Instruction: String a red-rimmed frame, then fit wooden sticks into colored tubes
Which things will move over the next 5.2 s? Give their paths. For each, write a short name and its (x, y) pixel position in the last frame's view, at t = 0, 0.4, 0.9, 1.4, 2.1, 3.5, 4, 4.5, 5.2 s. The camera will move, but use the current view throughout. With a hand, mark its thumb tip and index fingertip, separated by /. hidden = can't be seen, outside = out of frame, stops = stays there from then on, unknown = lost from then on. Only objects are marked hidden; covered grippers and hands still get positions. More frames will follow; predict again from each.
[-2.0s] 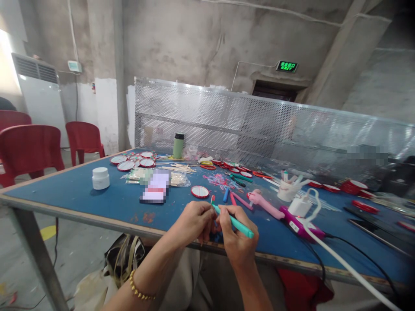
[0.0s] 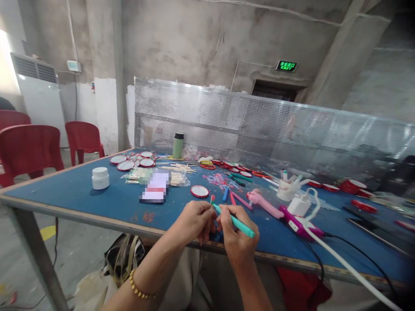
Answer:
teal marker pen: (234, 220) (233, 219) (235, 220) (234, 219) (235, 221) (235, 220) (254, 223) (246, 222) (242, 220)
right hand: (225, 209)/(220, 213) (224, 208)/(219, 212) (226, 209)/(220, 212) (224, 208)/(219, 213) (225, 209)/(220, 212) (226, 209)/(221, 215) (246, 208)/(237, 213) (238, 208)/(232, 216) (234, 207)/(227, 214)

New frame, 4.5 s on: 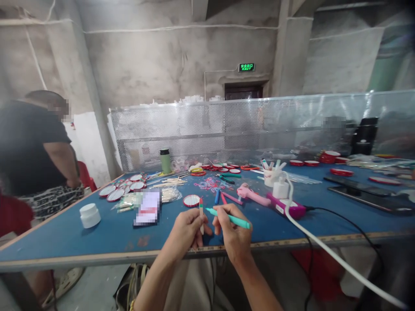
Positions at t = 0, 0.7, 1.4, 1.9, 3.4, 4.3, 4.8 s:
teal marker pen: (228, 218) (224, 217) (227, 217) (226, 215) (220, 221) stops
right hand: (219, 207)/(216, 216) (215, 207)/(212, 215) (218, 207)/(215, 214) (214, 206)/(211, 209) (210, 212)/(207, 217) stops

